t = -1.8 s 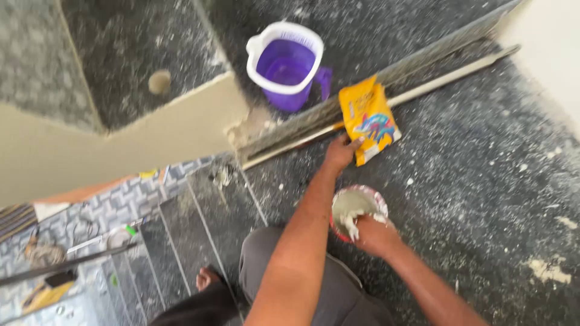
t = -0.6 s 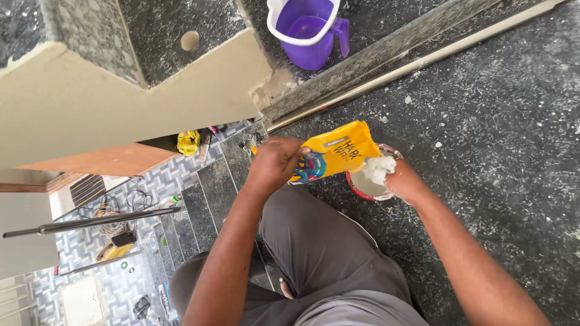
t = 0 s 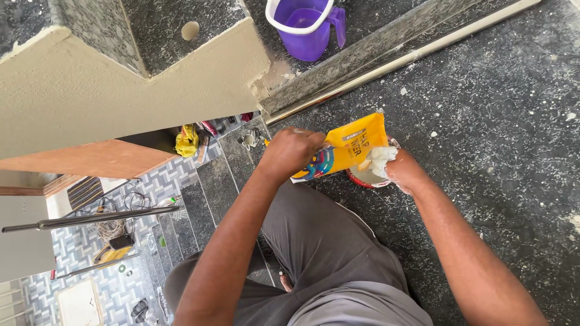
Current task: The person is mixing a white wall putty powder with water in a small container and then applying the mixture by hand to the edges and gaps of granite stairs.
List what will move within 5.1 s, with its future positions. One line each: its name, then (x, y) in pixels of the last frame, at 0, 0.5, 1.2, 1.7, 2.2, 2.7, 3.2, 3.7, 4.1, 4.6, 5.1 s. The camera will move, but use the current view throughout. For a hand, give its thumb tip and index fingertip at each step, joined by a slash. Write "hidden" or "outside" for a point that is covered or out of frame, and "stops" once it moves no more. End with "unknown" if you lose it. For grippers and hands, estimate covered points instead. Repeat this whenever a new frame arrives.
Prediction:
yellow putty powder packet: (335, 149) (340, 137) (349, 146) (345, 148) (343, 147) (340, 152) (350, 152) (349, 156) (336, 156) (326, 151) (325, 150)
left hand: (317, 144)/(315, 145) (330, 128)/(328, 125) (344, 135)/(344, 134) (340, 139)/(340, 137) (338, 138)/(339, 136) (329, 146)/(334, 142) (348, 127)/(347, 127) (339, 152)/(341, 148) (310, 154)/(314, 148) (300, 147)/(303, 141) (299, 149)/(303, 142)
right hand: (377, 165)/(369, 156) (380, 169)/(374, 164) (379, 170)/(375, 161) (379, 164)/(375, 155) (380, 167)/(376, 150) (378, 165)/(369, 150) (382, 169)/(381, 162) (386, 166)/(382, 158) (389, 167)/(385, 159) (394, 171)/(387, 161) (389, 166)/(387, 158)

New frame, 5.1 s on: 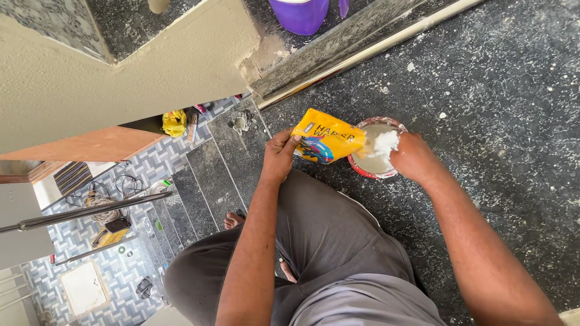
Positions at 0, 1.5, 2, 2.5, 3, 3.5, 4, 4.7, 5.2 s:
yellow putty powder packet: (326, 138) (324, 133) (325, 131) (324, 132) (319, 145) (311, 138) (296, 143) (295, 140) (300, 143)
left hand: (298, 137)/(301, 130) (297, 136)/(300, 134) (298, 134)/(302, 131) (303, 135)/(301, 130) (293, 140)/(296, 136) (280, 138)/(281, 132) (262, 141)/(261, 133) (258, 139)/(258, 131) (271, 142)/(271, 135)
right hand: (396, 153)/(393, 144) (386, 145)/(379, 135) (385, 143)/(376, 136) (390, 147)/(380, 137) (396, 156)/(385, 144) (390, 137)/(380, 130) (398, 150)/(388, 139) (361, 172)/(356, 150) (388, 150)/(386, 138)

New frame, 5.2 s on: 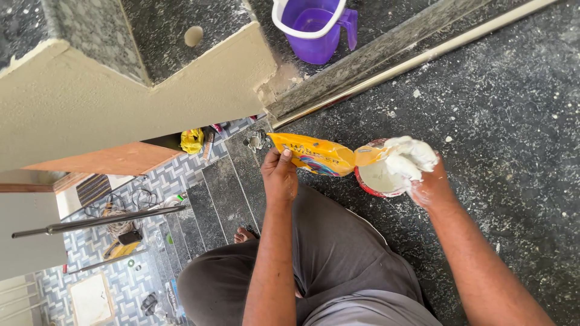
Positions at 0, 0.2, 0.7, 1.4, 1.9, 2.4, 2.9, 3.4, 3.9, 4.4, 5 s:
yellow putty powder packet: (314, 154) (323, 155) (329, 154) (325, 151) (319, 150) (327, 144) (341, 144) (346, 138) (346, 141) (396, 87) (398, 83)
left hand: (287, 151)/(287, 145) (292, 154)/(293, 149) (297, 152)/(299, 146) (290, 151)/(291, 146) (285, 148)/(287, 144) (297, 142)/(299, 138) (310, 137)/(312, 136) (316, 133)/(318, 131) (320, 136)/(323, 135) (368, 90)/(371, 87) (365, 142)/(356, 140)
right hand: (397, 161)/(395, 150) (384, 159)/(383, 144) (379, 164)/(372, 143) (390, 147)/(391, 136) (367, 165)/(364, 151) (369, 148)/(356, 141) (393, 170)/(385, 150) (396, 156)/(376, 143) (402, 185)/(401, 175) (400, 186)/(399, 172) (394, 182)/(388, 173)

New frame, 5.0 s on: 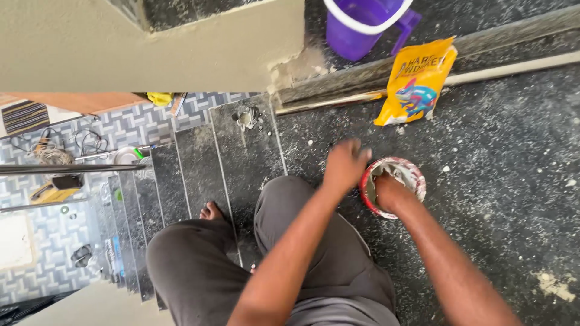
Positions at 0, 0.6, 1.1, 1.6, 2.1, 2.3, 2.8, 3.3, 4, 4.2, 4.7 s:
small red-rimmed mixing container: (393, 187) (384, 193) (369, 194) (213, 172) (176, 164) (161, 166) (175, 167) (183, 163) (195, 159) stops
left hand: (370, 153)/(359, 148) (363, 195)/(358, 190) (352, 192)/(348, 187) (211, 175)/(207, 172) (180, 173)/(178, 168) (171, 170)/(170, 166) (179, 174)/(177, 171) (185, 171)/(182, 167) (192, 169)/(189, 154) (195, 168)/(193, 153) (194, 168)/(192, 160)
right hand: (380, 195)/(376, 184) (381, 198)/(379, 190) (376, 193)/(372, 186) (254, 156)/(255, 146) (216, 166)/(212, 164) (216, 173)/(215, 167) (219, 169)/(216, 166) (215, 169)/(210, 162) (221, 166)/(219, 160) (224, 167)/(220, 160) (234, 169)/(231, 164)

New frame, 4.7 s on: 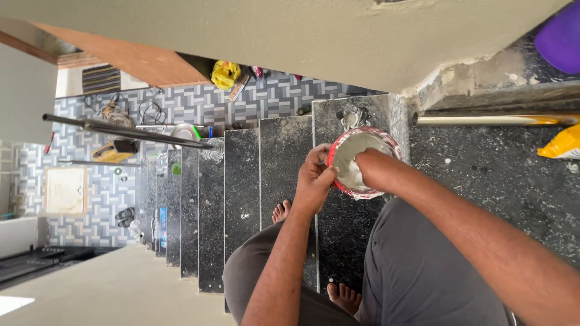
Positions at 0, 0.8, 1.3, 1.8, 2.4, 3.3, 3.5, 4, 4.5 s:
small red-rimmed mixing container: (364, 162) (361, 165) (359, 165) (363, 162) (363, 162) (363, 164) (362, 170) (355, 163) (358, 172)
left hand: (336, 169)/(334, 159) (334, 167)/(332, 159) (332, 169)/(328, 160) (334, 166)/(331, 156) (335, 165)/(332, 156) (335, 169)/(331, 159) (332, 171)/(327, 165) stops
right hand: (368, 177)/(362, 170) (357, 167)/(353, 167) (354, 168)/(346, 162) (367, 175)/(360, 169) (359, 171)/(355, 163) (365, 173)/(357, 166) (356, 175)/(354, 171) (332, 175)/(331, 176) (347, 190)/(339, 184)

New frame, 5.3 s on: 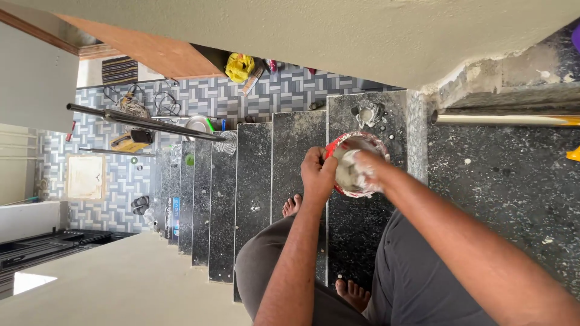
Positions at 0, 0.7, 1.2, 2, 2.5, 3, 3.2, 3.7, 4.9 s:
small red-rimmed mixing container: (357, 164) (364, 160) (366, 158) (364, 165) (367, 164) (367, 165) (369, 165) stops
left hand: (329, 159)/(324, 162) (332, 161)/(324, 164) (332, 159)/(326, 161) (334, 159)/(330, 160) (344, 151)/(333, 157) (337, 153)/(327, 159) (338, 154)/(329, 158) (341, 154)/(333, 158) (343, 155)/(336, 159)
right hand: (359, 162)/(353, 154) (350, 179)/(351, 171) (348, 169)/(349, 170) (357, 174)/(352, 174) (368, 160)/(366, 154) (356, 183)/(353, 179) (362, 181)/(361, 174) (358, 173)/(353, 164) (385, 164)/(382, 159)

